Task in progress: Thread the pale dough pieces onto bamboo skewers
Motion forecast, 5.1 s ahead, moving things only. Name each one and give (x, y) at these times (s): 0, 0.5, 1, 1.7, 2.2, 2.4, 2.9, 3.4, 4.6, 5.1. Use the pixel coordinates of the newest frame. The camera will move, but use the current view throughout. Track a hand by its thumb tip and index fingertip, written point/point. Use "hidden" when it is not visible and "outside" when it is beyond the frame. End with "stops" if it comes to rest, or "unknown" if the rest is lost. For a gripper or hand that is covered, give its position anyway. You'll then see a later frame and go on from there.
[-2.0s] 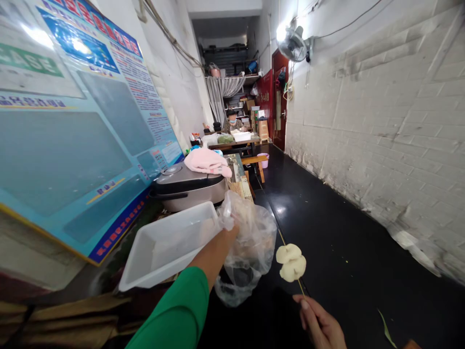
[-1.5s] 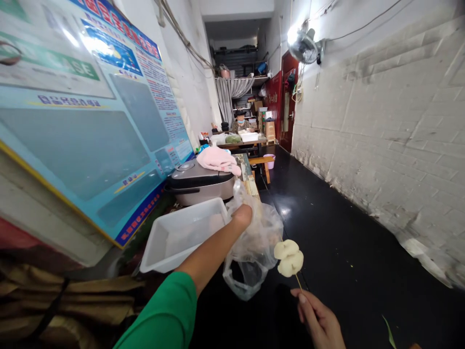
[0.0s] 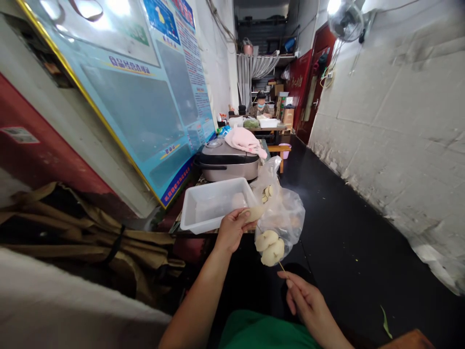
bamboo skewer with pale slices: (270, 247) (272, 247) (275, 246) (276, 247) (275, 246) (277, 247) (276, 247) (278, 246) (279, 251) (287, 254)
pale oval slice: (254, 213) (254, 216) (257, 213) (261, 214) (259, 215) (260, 216) (262, 220) (269, 218) (272, 221) (276, 225)
left hand: (252, 211)/(251, 210) (257, 213)/(256, 211) (259, 211)/(256, 209) (260, 212)/(259, 210) (260, 215)/(261, 212) (262, 217)/(263, 214) (265, 220)/(266, 217) (270, 218)/(266, 217) (270, 219)/(266, 220) (281, 236)/(274, 220)
right hand: (288, 279)/(277, 277) (290, 279)/(279, 276) (294, 280)/(281, 277) (295, 281)/(282, 277) (294, 280)/(280, 277) (294, 279)/(280, 275) (294, 280)/(280, 275) (296, 280)/(284, 266) (294, 284)/(285, 282) (297, 276)/(293, 282)

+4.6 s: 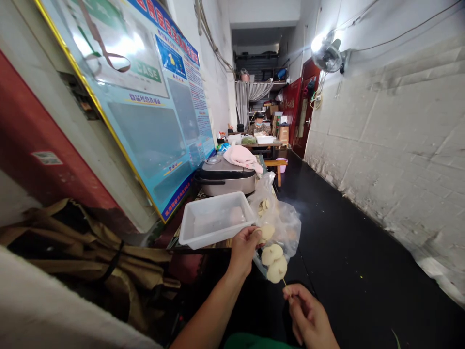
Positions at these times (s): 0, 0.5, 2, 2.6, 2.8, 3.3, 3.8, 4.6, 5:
bamboo skewer with pale slices: (275, 262) (282, 264) (283, 267) (285, 266) (284, 267) (287, 263) (281, 262) (286, 255) (287, 251)
pale oval slice: (266, 232) (270, 236) (273, 238) (274, 238) (274, 238) (279, 240) (276, 239) (279, 234) (281, 230)
left hand: (264, 229)/(261, 231) (275, 246)/(268, 231) (272, 235)/(269, 239) (272, 235)/(267, 234) (271, 236)/(267, 236) (275, 238)/(272, 236) (275, 234)/(279, 236) (286, 246)/(286, 242) (285, 244)/(287, 243)
right hand: (288, 294)/(281, 294) (290, 284)/(288, 293) (293, 290)/(286, 286) (294, 289)/(288, 285) (295, 289)/(288, 286) (295, 286)/(291, 287) (290, 285)/(285, 287) (292, 276)/(289, 283) (291, 271)/(287, 274)

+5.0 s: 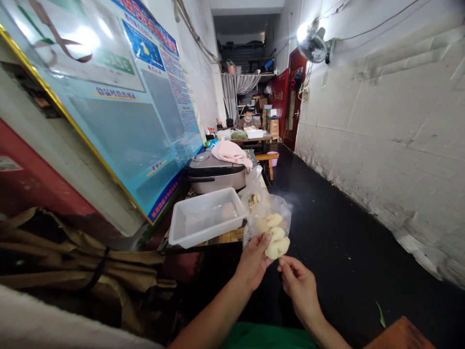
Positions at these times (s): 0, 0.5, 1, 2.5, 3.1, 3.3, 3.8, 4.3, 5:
bamboo skewer with pale slices: (276, 241) (274, 240) (278, 239) (274, 245) (273, 247) (273, 247) (269, 251) (266, 252) (270, 249)
left hand: (272, 235)/(275, 233) (272, 237)/(274, 239) (282, 246)/(282, 249) (276, 239)/(274, 236) (278, 240)/(274, 239) (278, 240)/(275, 240) (257, 219)/(259, 219) (260, 219)/(258, 220) (264, 221)/(262, 222)
right hand: (280, 260)/(277, 263) (275, 272)/(268, 271) (279, 268)/(275, 282) (276, 267)/(272, 273) (274, 270)/(272, 285) (275, 270)/(270, 275) stops

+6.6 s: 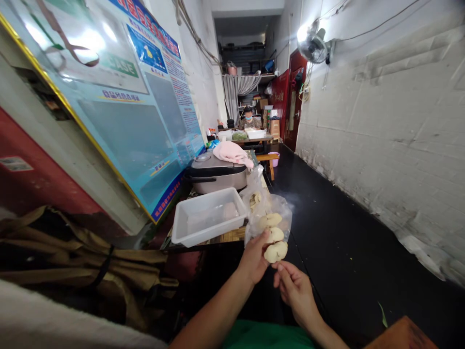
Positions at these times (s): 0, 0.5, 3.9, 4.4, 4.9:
bamboo skewer with pale slices: (275, 242) (274, 244) (293, 244) (278, 251) (266, 256)
pale oval slice: (271, 220) (269, 222) (288, 230) (271, 237) (259, 241)
small pale round slice: hidden hidden (256, 200) (255, 204) (246, 214)
left hand: (271, 229)/(278, 233) (274, 230)/(274, 233) (259, 192)/(257, 193) (253, 206)/(251, 202) (246, 214)/(244, 210)
right hand: (278, 264)/(273, 271) (278, 267)/(272, 272) (300, 259)/(290, 268) (289, 274)/(280, 282) (273, 276)/(269, 286)

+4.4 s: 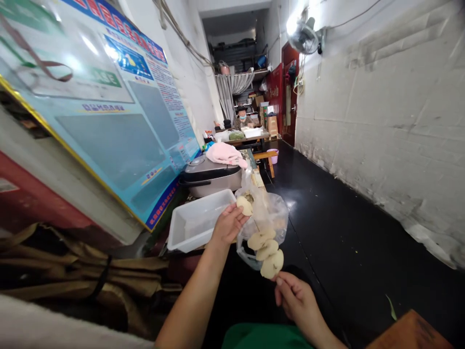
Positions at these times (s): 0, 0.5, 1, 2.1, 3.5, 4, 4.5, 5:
bamboo skewer with pale slices: (268, 253) (256, 258) (257, 258) (258, 260) (260, 256) stops
pale oval slice: (261, 238) (249, 244) (250, 244) (251, 246) (254, 243) stops
small pale round slice: (245, 206) (237, 217) (239, 220) (242, 221) (249, 221) stops
left hand: (243, 208)/(241, 204) (236, 217)/(234, 213) (236, 217)/(235, 215) (235, 216)/(237, 215) (242, 217)/(245, 215) stops
right hand: (277, 277)/(272, 284) (262, 279)/(261, 289) (264, 280)/(263, 288) (266, 281)/(264, 291) (268, 279)/(266, 288) stops

